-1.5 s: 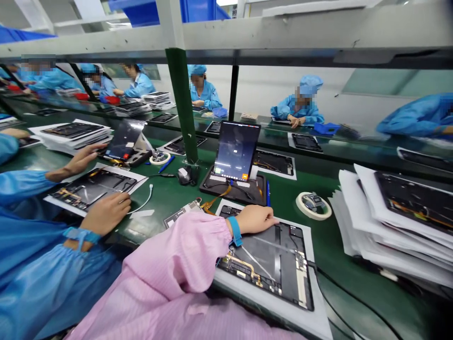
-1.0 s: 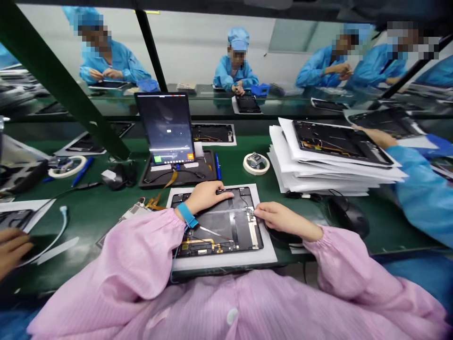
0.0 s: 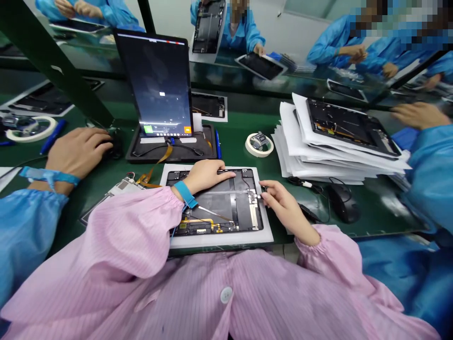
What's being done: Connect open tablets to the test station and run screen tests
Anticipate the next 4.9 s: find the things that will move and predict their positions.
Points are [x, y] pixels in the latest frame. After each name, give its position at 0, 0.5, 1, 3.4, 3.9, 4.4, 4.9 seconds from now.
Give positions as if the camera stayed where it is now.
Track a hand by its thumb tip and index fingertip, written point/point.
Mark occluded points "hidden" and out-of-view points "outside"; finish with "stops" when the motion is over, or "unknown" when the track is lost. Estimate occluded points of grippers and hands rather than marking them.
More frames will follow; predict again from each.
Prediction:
blue pen: [218, 145] [218, 145] [218, 145] [218, 145] [218, 145] [218, 145] [238, 141]
orange flex ribbon cable: [149, 183] [149, 183] [149, 183] [149, 183] [149, 183] [149, 183] [163, 188]
black USB test cable: [268, 195] [267, 194] [261, 195] [284, 191] hidden hidden hidden
black computer mouse: [343, 201] [343, 201] [343, 201] [329, 196] [343, 200] stops
left hand: [235, 173]/[222, 174] [236, 173]/[222, 174] [236, 172]/[223, 172] [218, 172]/[212, 170] [222, 170]/[213, 171] [222, 173]/[214, 169] [197, 198]/[189, 198]
right hand: [263, 193]/[259, 184] [264, 189]/[259, 182] [257, 198]/[258, 182] [307, 195]/[300, 182] [262, 198]/[258, 198] [251, 162]/[244, 156] [238, 136]/[237, 134]

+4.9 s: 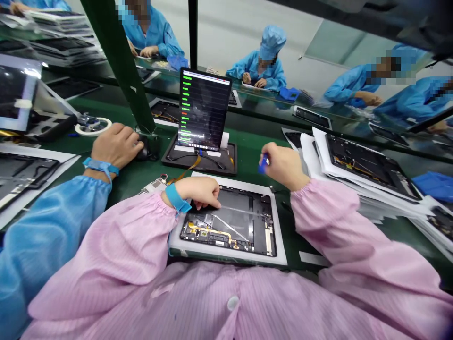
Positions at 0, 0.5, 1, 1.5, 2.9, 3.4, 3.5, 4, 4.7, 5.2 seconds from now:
open black tablet chassis on white sheet: [230, 220] [230, 220] [230, 220] [230, 220] [232, 214] [282, 91] [271, 97] [174, 111] stops
open black tablet chassis on white sheet: hidden [292, 139] [292, 139] [292, 139] [292, 139] [279, 135] [277, 134] [272, 132] [268, 110] [248, 215]
blue pen: [263, 163] [302, 210] [300, 210] [255, 174] [248, 163] stops
orange flex ribbon cable: [192, 194] [203, 199] [213, 204] hidden hidden hidden hidden [180, 178] hidden hidden
left hand: [219, 208]/[212, 207] [216, 205]/[213, 210] [217, 205]/[215, 211] [215, 206]/[215, 210] [212, 145]/[214, 146] [219, 149]/[221, 152] [222, 152]/[223, 156] [225, 158]/[227, 162] [222, 157]/[224, 161] [215, 153]/[218, 155]
right hand: [263, 159]/[262, 157] [276, 204]/[279, 207] [276, 206]/[280, 211] [258, 168]/[253, 163] [245, 183]/[251, 187] [283, 112]/[279, 118] [271, 110]/[272, 112] [269, 139]/[272, 135] [290, 108]/[288, 109] [234, 244]/[223, 235]

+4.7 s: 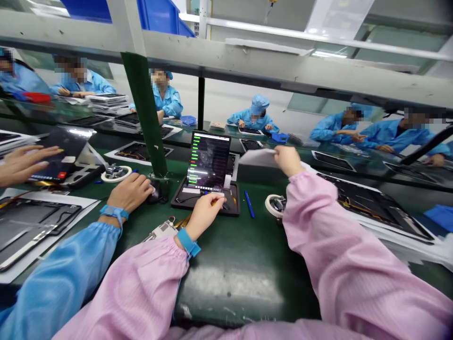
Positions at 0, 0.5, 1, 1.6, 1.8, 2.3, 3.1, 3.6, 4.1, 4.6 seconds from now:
open black tablet chassis on white sheet: [260, 157] [252, 260] [245, 267] [245, 267] [245, 267] [245, 267] [245, 267] [245, 267] [247, 264] [255, 268]
left hand: [224, 198]/[226, 202] [217, 196]/[220, 196] [226, 242]/[228, 248] [229, 247]/[230, 251] [228, 247]/[229, 251] [228, 249]/[230, 251] [230, 250]/[228, 251] [234, 244]/[232, 242] [217, 185]/[217, 173] [261, 236]/[253, 234]
right hand: [278, 155]/[276, 155] [241, 297]/[228, 285] [233, 248]/[234, 249] [234, 249]/[235, 249] [234, 249]/[235, 250] [233, 249]/[235, 250] [233, 250]/[235, 249] [236, 246]/[235, 246] [235, 243]/[235, 247] [344, 246]/[335, 237]

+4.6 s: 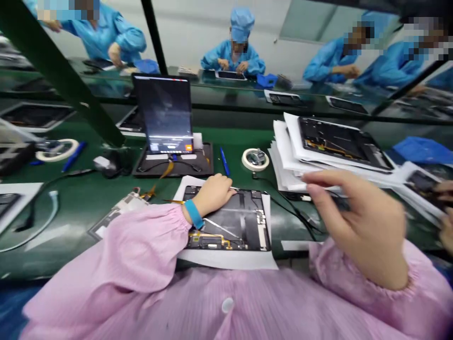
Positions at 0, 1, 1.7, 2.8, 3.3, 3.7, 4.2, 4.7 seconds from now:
black USB test cable: [301, 215] [277, 221] [272, 219] [267, 222] [266, 223] [271, 217] [267, 209] [267, 208]
left hand: [237, 191]/[229, 190] [237, 189]/[229, 193] [237, 187]/[230, 190] [236, 191]/[220, 197] [236, 191]/[221, 195] [233, 180]/[221, 186] [153, 145]/[150, 140] [164, 146]/[163, 135]
right hand: [309, 190]/[301, 183] [280, 220]/[272, 219] [279, 224]/[269, 219] [271, 225]/[265, 219] [264, 223]/[260, 220] [270, 221]/[267, 214] [264, 214]/[264, 209] [264, 214]/[264, 209]

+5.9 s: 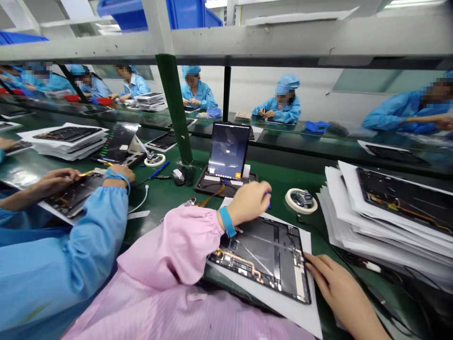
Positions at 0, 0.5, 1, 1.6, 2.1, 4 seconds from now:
black USB test cable: [309, 260] hidden hidden [310, 265] [308, 266] [337, 270]
left hand: [265, 193]/[265, 188] [279, 223]/[271, 227] stops
right hand: [309, 266]/[303, 255] [314, 250]/[311, 236] [330, 251]/[330, 246] [311, 262]/[311, 269] [299, 265]/[301, 248] [430, 301]/[428, 280]

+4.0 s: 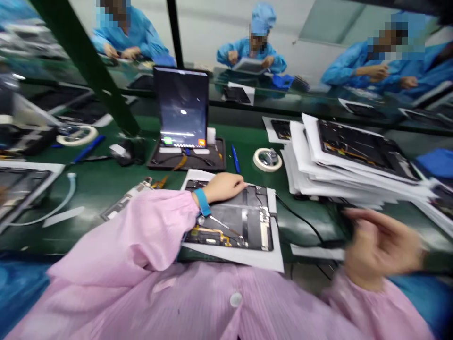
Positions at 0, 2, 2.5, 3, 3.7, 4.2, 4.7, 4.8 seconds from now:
blue pen: [236, 159] [236, 159] [236, 159] [236, 159] [236, 159] [258, 148] [294, 200] [292, 210]
left hand: [248, 186]/[239, 192] [249, 186]/[240, 190] [250, 186]/[241, 189] [250, 186]/[241, 189] [251, 180]/[246, 177] [166, 141]/[163, 141] [206, 182]/[199, 183] [209, 199]/[202, 197]

